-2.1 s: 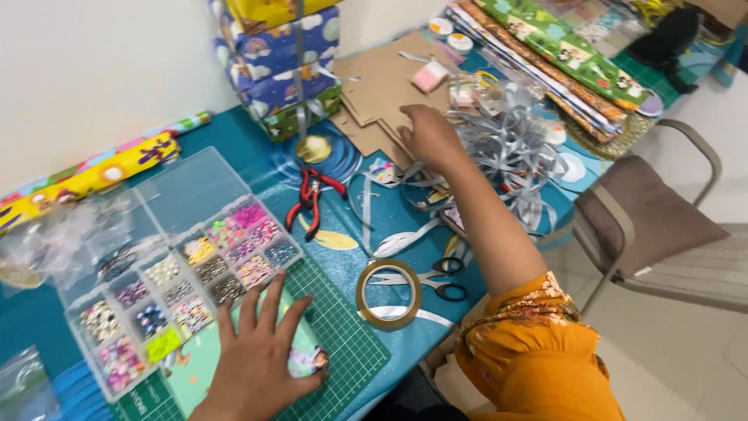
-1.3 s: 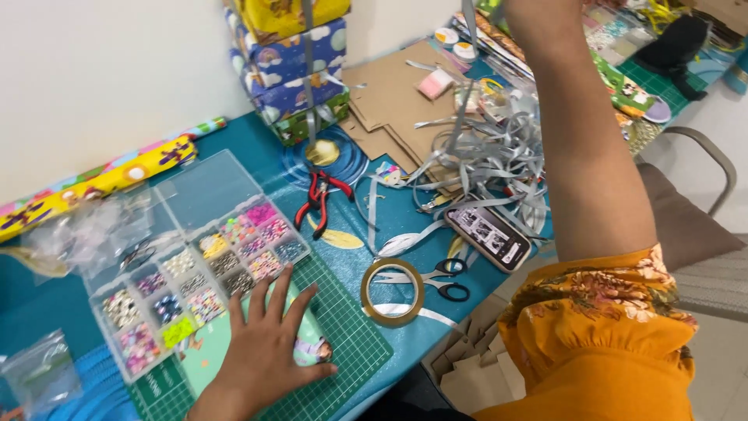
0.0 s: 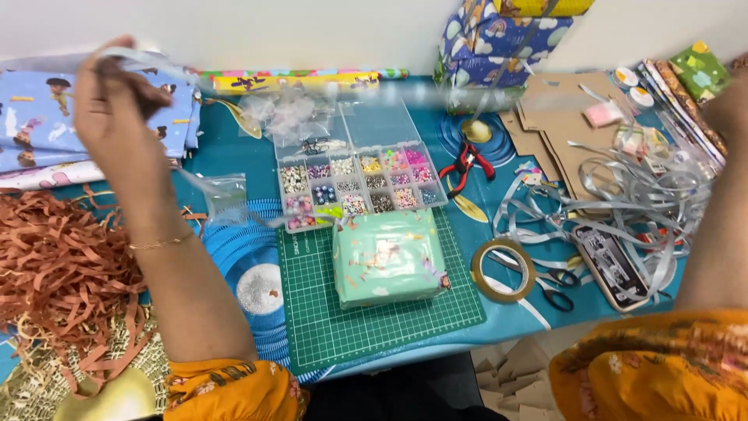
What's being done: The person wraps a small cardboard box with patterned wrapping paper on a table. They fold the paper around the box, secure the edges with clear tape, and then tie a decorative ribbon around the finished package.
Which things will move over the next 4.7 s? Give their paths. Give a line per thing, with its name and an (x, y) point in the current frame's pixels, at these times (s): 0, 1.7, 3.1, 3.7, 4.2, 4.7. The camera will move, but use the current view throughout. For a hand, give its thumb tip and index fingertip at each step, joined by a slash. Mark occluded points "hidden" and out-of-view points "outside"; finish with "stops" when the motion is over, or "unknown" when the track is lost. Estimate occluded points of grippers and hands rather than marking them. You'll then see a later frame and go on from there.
box wrapped in mint green patterned paper: (388, 257) (388, 257) (388, 257) (388, 257) (360, 283) (347, 239)
length of silver ribbon: (339, 91) (392, 297) (367, 278) (348, 282) (352, 278) (341, 223)
left hand: (110, 64)/(132, 43) outside (325, 327)/(329, 325) (302, 367)/(302, 363) (326, 340)/(319, 329) (280, 262)/(287, 257)

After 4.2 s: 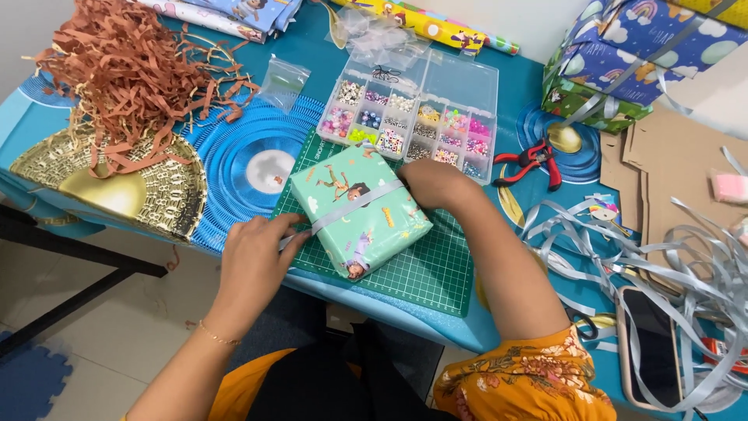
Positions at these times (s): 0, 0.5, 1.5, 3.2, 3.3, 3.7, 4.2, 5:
box wrapped in mint green patterned paper: (360, 209) (367, 135) hidden hidden outside outside (349, 230) (359, 173)
length of silver ribbon: (356, 203) (363, 122) (342, 32) (530, 20) outside (315, 144) (349, 184) (371, 230)
left hand: (301, 238)/(301, 227) (288, 122)/(298, 127) outside unknown
right hand: (409, 195)/(403, 193) (407, 172)/(385, 156) outside outside outside (479, 33)/(450, 25) (386, 214)/(371, 212) (366, 234)/(374, 258)

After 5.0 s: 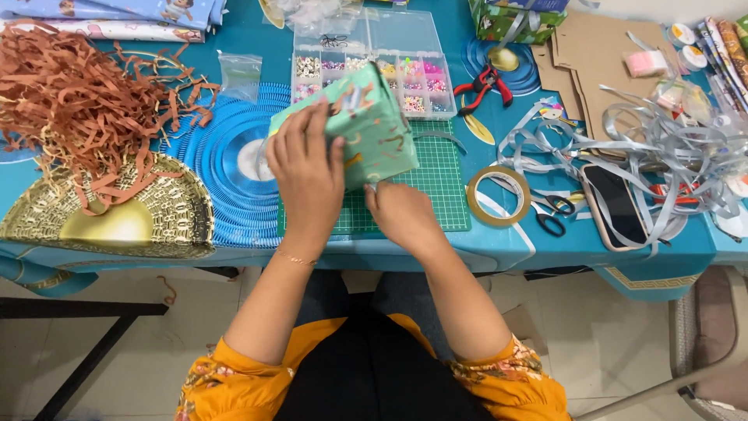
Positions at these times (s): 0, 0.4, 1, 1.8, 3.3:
box wrapped in mint green patterned paper: (351, 131) (376, 143) (375, 154) (376, 159) (373, 147)
length of silver ribbon: (369, 185) (377, 132) (375, 155) stops
left hand: (341, 140)/(326, 104) (375, 173)/(386, 142) (377, 191)/(378, 187) (375, 190)/(362, 192) (309, 178)/(303, 175)
right hand: (367, 190)/(379, 209) (382, 188)/(383, 197) (380, 205)/(366, 193) (358, 221)/(351, 225) (441, 156)/(441, 143)

